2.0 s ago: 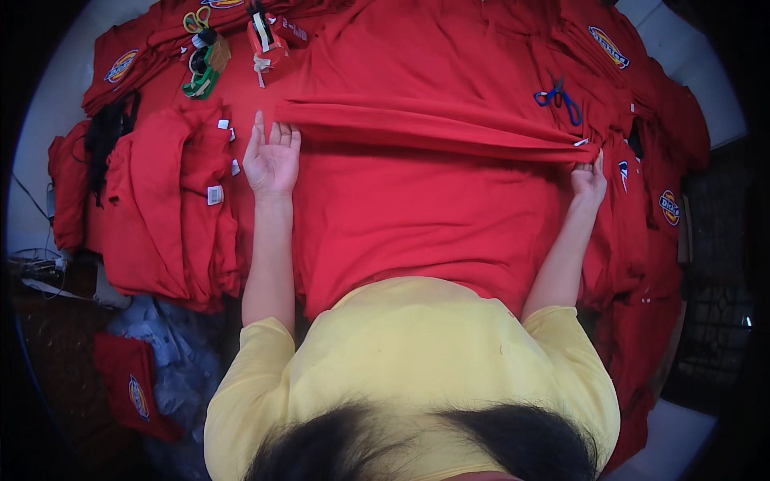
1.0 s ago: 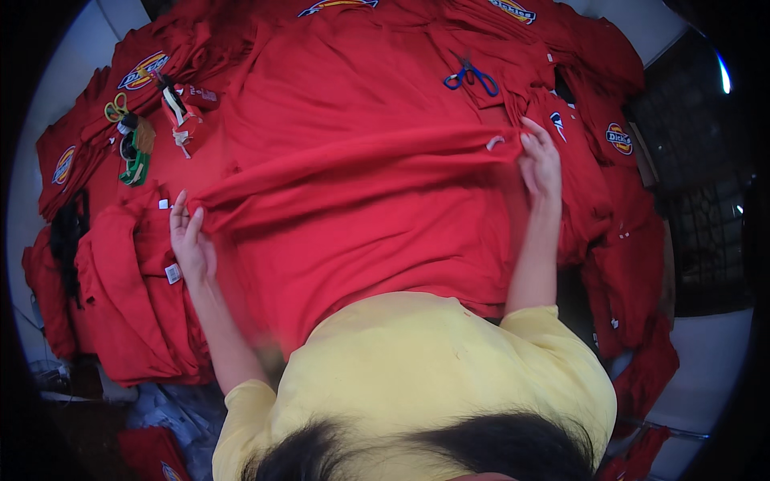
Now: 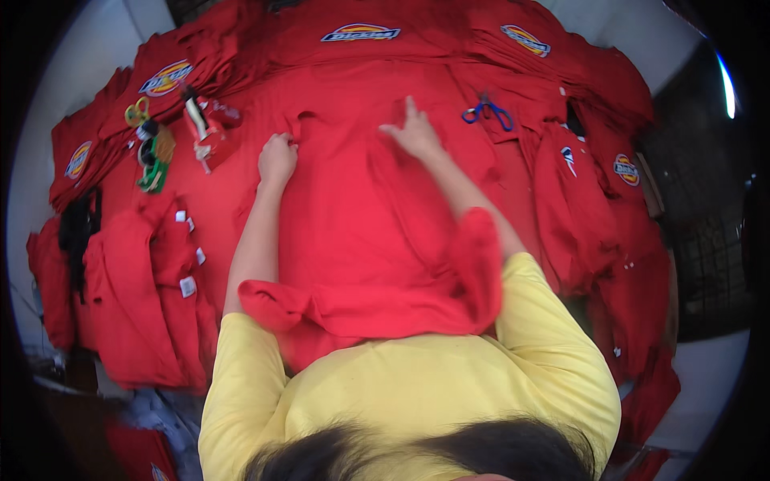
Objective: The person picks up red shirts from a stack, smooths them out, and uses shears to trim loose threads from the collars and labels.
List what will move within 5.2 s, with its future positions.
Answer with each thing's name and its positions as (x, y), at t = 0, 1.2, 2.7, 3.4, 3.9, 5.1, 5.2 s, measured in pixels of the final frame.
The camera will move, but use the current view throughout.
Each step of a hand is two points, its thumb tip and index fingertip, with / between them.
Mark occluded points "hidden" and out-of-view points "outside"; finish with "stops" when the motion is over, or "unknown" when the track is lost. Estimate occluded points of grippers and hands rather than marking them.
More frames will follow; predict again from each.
red T-shirt: (379, 253) (575, 215) (568, 199) stops
red T-shirt: hidden (402, 222) (350, 220) (364, 221) (379, 256) (381, 215) (378, 216)
left hand: (299, 141)/(283, 132) (388, 253)/(384, 229) (275, 222)/(274, 222) (276, 255)/(275, 248) (314, 271)/(323, 257) (320, 141)/(321, 132) (314, 136)/(314, 132)
right hand: (384, 128)/(415, 97) (585, 123)/(591, 124) (338, 97)/(342, 92) (399, 111)/(398, 106) (432, 233)/(413, 216) (404, 142)/(406, 139) (406, 151)/(407, 139)

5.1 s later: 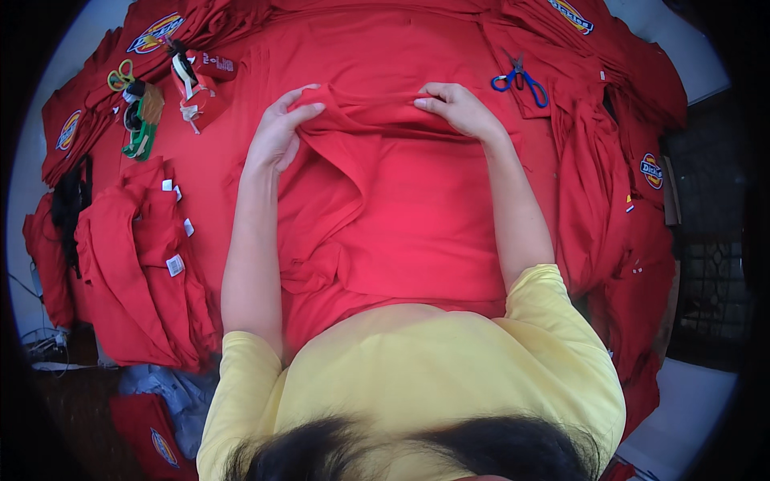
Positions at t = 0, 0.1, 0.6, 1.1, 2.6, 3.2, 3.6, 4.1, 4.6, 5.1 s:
red T-shirt: (385, 186) (382, 188) (389, 178) (377, 202) (404, 190) (376, 199) (393, 204) (373, 213) (406, 239) (400, 239)
left hand: (317, 101)/(319, 90) (309, 95)/(311, 89) (278, 65)/(284, 70) (261, 136)/(270, 131) (363, 93)/(367, 84) (240, 85)/(249, 88) (231, 101)/(239, 98) (217, 157)/(214, 148) (268, 264)/(266, 248) (110, 208)/(121, 172)
right hand: (418, 105)/(420, 101) (419, 116)/(422, 101) (495, 58)/(486, 63) (480, 160)/(470, 160) (476, 141)/(464, 142) (497, 185)/(490, 163) (501, 170)/(494, 147) (417, 288)/(403, 281) (573, 225)/(567, 215) (635, 87)/(610, 68)

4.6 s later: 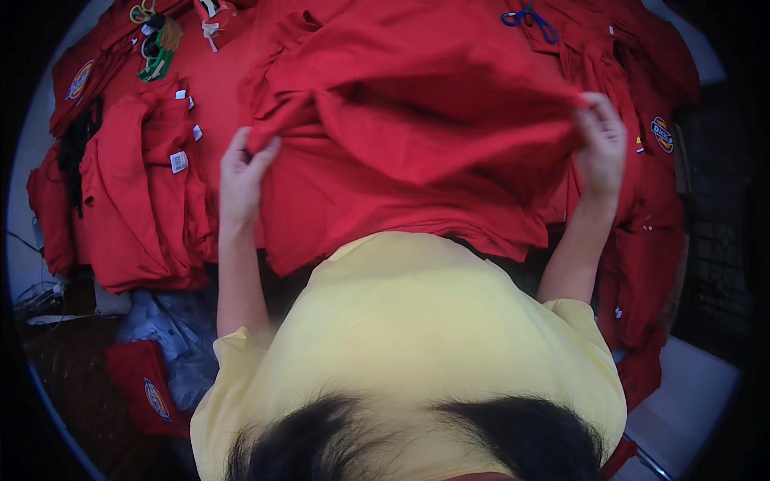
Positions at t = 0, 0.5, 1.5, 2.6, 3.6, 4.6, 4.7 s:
red T-shirt: (415, 114) (399, 108) (377, 108) (397, 102) (408, 171) (393, 287) (389, 288)
left hand: (273, 143)/(273, 129) (127, 80)/(142, 61) (238, 197)/(228, 166) (374, 136)/(370, 110) (461, 401)/(466, 387) (352, 315)/(356, 300) (344, 324)/(348, 311)
right hand: (579, 111)/(573, 106) (627, 12)/outside (556, 166)/(557, 153) (467, 134)/(495, 108) (446, 166)/(445, 137) (429, 333)/(424, 297) (417, 335)/(408, 306)

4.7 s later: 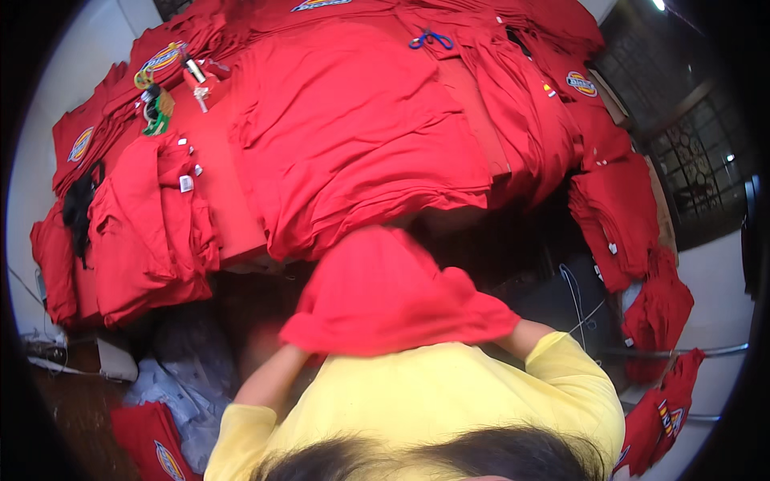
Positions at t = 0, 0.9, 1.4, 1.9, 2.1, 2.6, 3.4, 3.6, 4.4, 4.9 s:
red T-shirt: (385, 298) (408, 293) (569, 228) (483, 20) (448, 22) stops
red T-shirt: (351, 126) (351, 126) (351, 126) (351, 126) (351, 126) (343, 117) (347, 121) (344, 150) (338, 136) (332, 122)
left hand: (344, 321)/(346, 309) (381, 299)/(386, 278) (299, 201)/(285, 177) (286, 169)/(274, 168) (272, 93)/(268, 89) (270, 35)/(265, 39) (257, 81)/(258, 80) (270, 127)/(271, 118) (312, 59)/(307, 55) (254, 109)/(255, 106)
right hand: (410, 295)/(396, 276) (433, 297)/(440, 264) (676, 146)/(659, 136) (434, 23)/(437, 22) (377, 25)/(372, 26) (362, 8)/(366, 3) (406, 43)/(399, 39) (412, 96)/(399, 91) (322, 55)/(320, 37) (364, 7)/(360, 4)

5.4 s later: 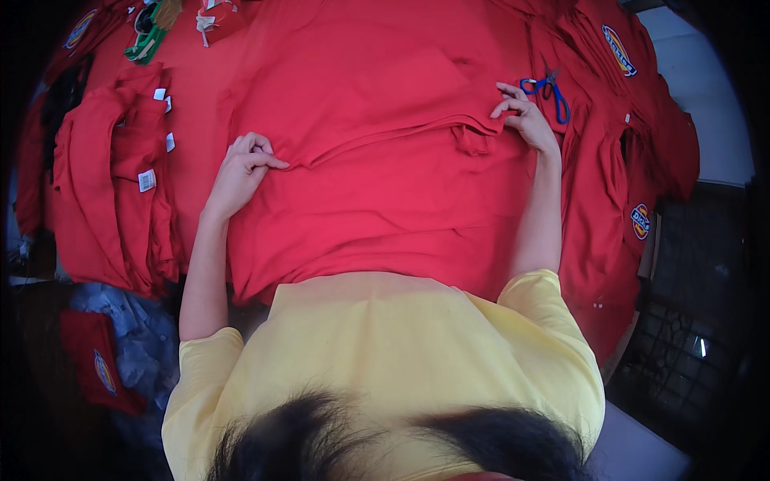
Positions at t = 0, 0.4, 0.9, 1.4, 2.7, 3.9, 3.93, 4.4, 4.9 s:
red T-shirt: (379, 144) (380, 116) (384, 114) (372, 122) (379, 95) (374, 77) (374, 77) (377, 73) (367, 73)
left hand: (263, 167)/(280, 163) (224, 101)/(227, 89) (479, 116)/(488, 104) (250, 109)/(231, 87) (212, 188)/(205, 182) (194, 144)/(205, 159) (195, 143)/(205, 159) (195, 155)/(201, 161) (186, 150)/(197, 153)
right hand: (500, 121)/(496, 114) (526, 1)/outside (524, 133)/(532, 134) (494, 177)/(510, 161) (525, 202)/(521, 189) (522, 154)/(516, 153) (522, 154)/(517, 154) (531, 157)/(520, 158) (530, 160)/(529, 154)

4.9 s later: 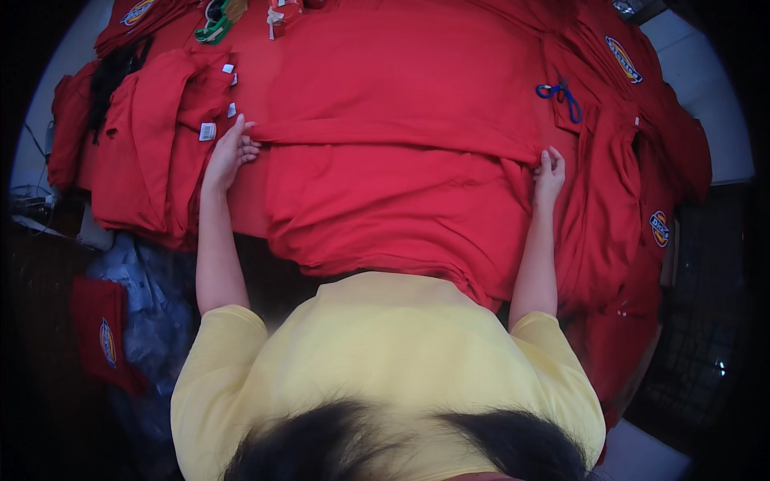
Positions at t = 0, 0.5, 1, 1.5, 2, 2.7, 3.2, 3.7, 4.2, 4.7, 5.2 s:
red T-shirt: (403, 84) (418, 69) (400, 73) (401, 67) (413, 60) (411, 66) (409, 62) (412, 56) (411, 55) (410, 55) (411, 74)
blue-handled shears: (561, 94) (559, 95) (557, 96) (560, 97) (580, 126) (451, 195) (449, 194) (451, 180) (450, 182) (450, 172) (454, 162)
left hand: (244, 121)/(252, 129) (311, 139)/(310, 130) (394, 155)/(387, 165) (398, 135)/(396, 139) (418, 132)/(424, 131) (427, 144)/(431, 132) (427, 146)/(430, 127) (432, 149)/(436, 126) (431, 150)/(436, 125) (426, 162)/(433, 127) (426, 144)/(424, 162)
right hand: (547, 153)/(546, 148) (525, 56)/(525, 48) (542, 81)/(557, 82) (555, 103)/(575, 101) (571, 126)/(580, 124) (449, 224)/(467, 190) (453, 225)/(459, 191) (449, 213)/(461, 179) (450, 213)/(459, 181) (453, 198)/(450, 174) (437, 194)/(457, 162)

